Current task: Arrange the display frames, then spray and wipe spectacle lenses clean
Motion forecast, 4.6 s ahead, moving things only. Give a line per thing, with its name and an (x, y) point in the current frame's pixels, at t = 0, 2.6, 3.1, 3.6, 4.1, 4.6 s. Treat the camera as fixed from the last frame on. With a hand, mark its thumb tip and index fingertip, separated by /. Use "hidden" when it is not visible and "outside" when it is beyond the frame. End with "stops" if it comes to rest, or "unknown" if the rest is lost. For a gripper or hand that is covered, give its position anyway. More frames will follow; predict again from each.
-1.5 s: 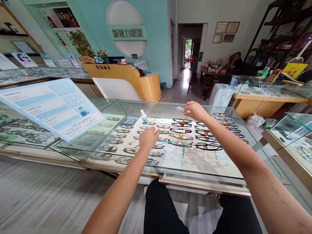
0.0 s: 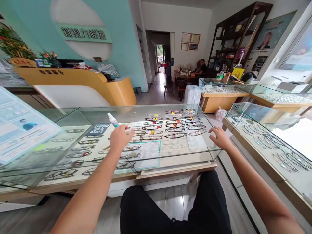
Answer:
folded pale cleaning cloth: (128, 131) (129, 138) stops
thin metal-framed glasses: (196, 133) (197, 132) (196, 131) (194, 144) (191, 160) (195, 141)
right hand: (211, 135)/(209, 134) (199, 129)/(197, 130) (200, 131)/(198, 131) (200, 144)/(198, 148) (197, 159)/(195, 160) (200, 143)/(198, 143)

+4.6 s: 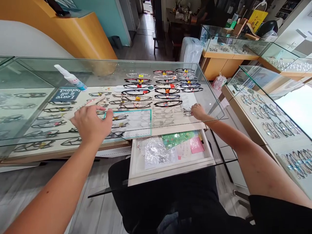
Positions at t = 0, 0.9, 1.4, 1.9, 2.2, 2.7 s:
right hand: (194, 114)/(191, 113) (190, 116)/(190, 112) (185, 129)/(184, 124) (193, 93)/(190, 90) (192, 91)/(190, 89) (192, 89)/(189, 88)

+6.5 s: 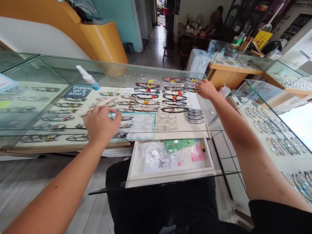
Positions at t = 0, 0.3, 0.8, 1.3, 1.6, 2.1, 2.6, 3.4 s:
bunch of round dark-framed glasses: (192, 88) (191, 87) (195, 86) (175, 128) (162, 158) (167, 145) (191, 104) (191, 106)
right hand: (197, 90)/(194, 88) (196, 90)/(194, 88) (200, 88)/(197, 86) (183, 127)/(171, 115) (173, 155)/(157, 152) (172, 142)/(163, 141) (190, 106)/(187, 103) (193, 106)/(191, 105)

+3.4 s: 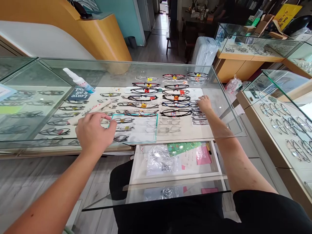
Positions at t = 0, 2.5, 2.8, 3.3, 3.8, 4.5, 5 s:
right hand: (199, 105)/(196, 104) (199, 108)/(198, 108) (199, 105)/(196, 99) (199, 104)/(197, 99) (176, 112)/(176, 111) (177, 121)/(187, 128) (198, 79)/(199, 76)

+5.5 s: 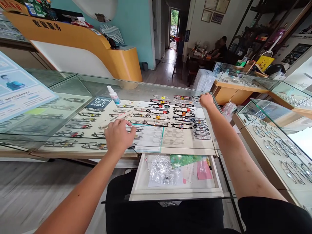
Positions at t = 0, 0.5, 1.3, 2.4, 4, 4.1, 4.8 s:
bunch of dark wire glasses with yellow tags: (197, 99) (203, 99) (165, 166) (193, 111) (195, 114) (195, 114) (199, 115)
right hand: (201, 100)/(201, 99) (207, 101)/(205, 102) (172, 166)/(172, 166) (196, 113)/(194, 113) (198, 116)/(195, 114) (198, 116)/(195, 115) unknown

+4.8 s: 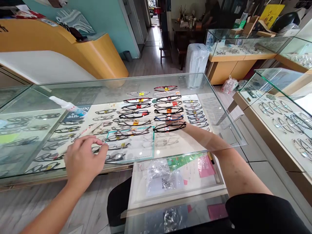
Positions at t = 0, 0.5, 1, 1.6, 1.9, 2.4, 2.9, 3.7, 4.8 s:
bunch of black and blue glasses: (170, 124) (170, 124) (170, 124) (170, 124) (174, 121) (184, 148) (186, 166) (178, 133) (178, 137)
left hand: (103, 141)/(100, 146) (106, 141)/(103, 144) (120, 136)/(121, 131) (170, 126)/(171, 120) (170, 123)/(171, 122) (174, 150)/(182, 144) (180, 167)/(184, 167) (174, 136)/(177, 133) (175, 132)/(176, 130)

